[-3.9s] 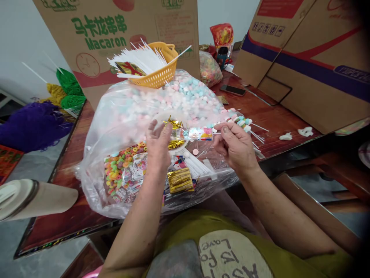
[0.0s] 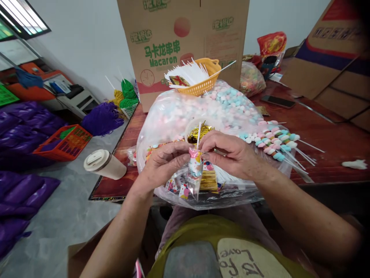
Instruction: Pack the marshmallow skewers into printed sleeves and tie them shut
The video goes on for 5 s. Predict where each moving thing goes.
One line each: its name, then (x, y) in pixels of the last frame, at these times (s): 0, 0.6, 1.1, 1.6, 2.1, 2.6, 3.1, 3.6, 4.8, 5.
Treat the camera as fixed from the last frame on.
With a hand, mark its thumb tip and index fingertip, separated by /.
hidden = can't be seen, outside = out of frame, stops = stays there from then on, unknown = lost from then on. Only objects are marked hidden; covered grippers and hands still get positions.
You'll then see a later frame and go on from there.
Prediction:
marshmallow skewer in printed sleeve: (195, 166) (198, 154) (205, 153) (208, 157) (208, 158) (209, 162) (210, 161) (211, 158) (213, 147) (214, 145)
left hand: (191, 158)/(194, 148) (197, 147)/(200, 148) (199, 143)/(200, 145) (203, 154)/(208, 153) (206, 157)/(211, 156) (203, 159)/(207, 157) (205, 157)/(209, 157) (207, 154)/(211, 155) (213, 154)/(215, 151) (215, 153)/(216, 146)
right hand: (204, 157)/(202, 160) (207, 153)/(208, 156) (213, 144)/(213, 146) (214, 159)/(210, 152) (216, 158)/(210, 154) (213, 156)/(212, 149) (212, 157)/(211, 155) (211, 159)/(209, 156) (231, 140)/(226, 131) (227, 144)/(225, 141)

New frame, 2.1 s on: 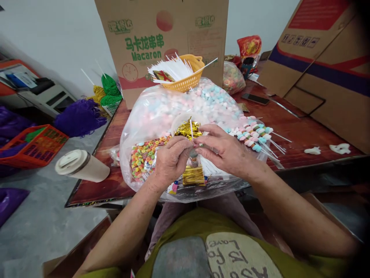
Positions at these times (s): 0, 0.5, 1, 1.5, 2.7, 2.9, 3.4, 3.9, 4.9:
marshmallow skewer in printed sleeve: (194, 153) (197, 157) (198, 156) (200, 153) (202, 142) (203, 140) (206, 155) (203, 153) (203, 165)
left hand: (190, 150)/(195, 149) (188, 152)/(191, 151) (189, 150)/(194, 150) (191, 147)/(194, 148) (197, 147)/(199, 144) (198, 146)/(200, 140) (204, 143)/(207, 144) (202, 136)/(201, 142) (213, 167)/(213, 166)
right hand: (199, 150)/(194, 147) (197, 149)/(196, 142) (196, 151)/(195, 148) (195, 152)/(193, 149) (212, 132)/(208, 124) (209, 136)/(208, 134) (208, 143)/(203, 145) (207, 140)/(203, 144) (242, 149)/(233, 145)

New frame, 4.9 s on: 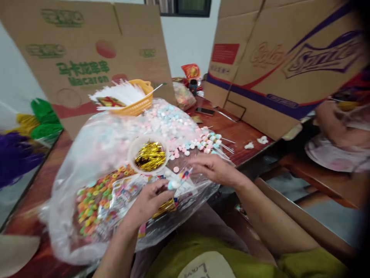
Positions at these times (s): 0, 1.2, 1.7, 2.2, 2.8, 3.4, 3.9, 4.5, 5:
marshmallow skewer in printed sleeve: (176, 182) (242, 120) stops
clear printed sleeve: hidden hidden hidden hidden hidden (133, 181) (125, 173) (150, 178) (169, 182)
right hand: (195, 168)/(188, 164) (203, 172)/(206, 171) (249, 146)/(252, 141) (248, 142)/(257, 142) (231, 177)/(232, 165) unknown

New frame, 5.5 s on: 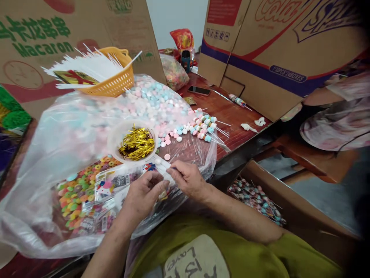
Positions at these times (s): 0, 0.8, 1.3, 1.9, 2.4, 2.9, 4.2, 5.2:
pastel marshmallow skewer: hidden hidden hidden hidden hidden hidden (170, 106) (170, 148)
clear printed sleeve: (161, 174) (152, 165) (161, 166) (163, 166) (151, 163) (152, 159) (118, 177) (120, 174)
left hand: (167, 182)/(163, 182) (147, 180)/(149, 178) (159, 175)/(159, 179) (161, 175)/(163, 177) (149, 176)/(154, 175) (148, 168)/(151, 162) (117, 189)/(123, 185) (111, 187)/(119, 177)
right hand: (167, 171)/(168, 177) (207, 160)/(212, 170) (213, 151)/(215, 152) (185, 105)/(193, 103) (184, 127)/(182, 124) (211, 116)/(213, 118) (152, 154)/(153, 149) (187, 150)/(182, 150)

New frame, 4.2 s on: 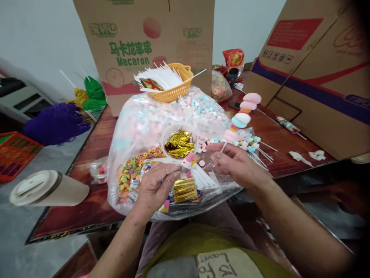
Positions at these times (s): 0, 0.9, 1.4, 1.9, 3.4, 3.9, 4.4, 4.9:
pastel marshmallow skewer: (241, 120) (219, 155) (219, 157) (223, 157) (202, 173) (198, 182) (197, 176) (197, 174)
clear printed sleeve: (180, 167) (177, 165) (179, 167) (179, 167) (185, 178) (187, 184) (185, 182) (184, 177)
left hand: (177, 176)/(183, 174) (169, 173)/(176, 167) (171, 173)/(178, 168) (173, 169)/(176, 176) (202, 188)/(195, 183) (204, 200)/(199, 196) (194, 203)/(196, 186) (191, 187)/(186, 180)
right hand: (213, 156)/(207, 152) (238, 161)/(231, 160) (256, 159)/(241, 154) (260, 155)/(246, 148) (237, 164)/(227, 163) (226, 167)/(216, 165) (226, 162)/(215, 160) (226, 168)/(218, 165)

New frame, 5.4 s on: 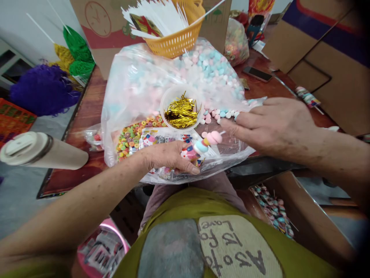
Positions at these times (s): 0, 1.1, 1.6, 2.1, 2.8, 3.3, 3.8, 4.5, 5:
pastel marshmallow skewer: (201, 147) (192, 143) (199, 132) (213, 125) (206, 124) (204, 130) (204, 105) (181, 117) (187, 103)
clear printed sleeve: (188, 153) hidden (186, 132) (198, 122) (201, 124) (201, 131) (206, 106) (185, 121) (188, 108)
left hand: (200, 174)/(192, 169) (196, 147)/(189, 146) (190, 146)/(189, 137) (196, 129)/(188, 121) (204, 134)/(197, 123) (210, 139)/(202, 132) (180, 95)/(176, 90) (191, 97)/(195, 117) (200, 126)/(206, 130)
right hand: (236, 127)/(224, 125) (223, 144)/(212, 144) (229, 136)/(217, 134) unknown

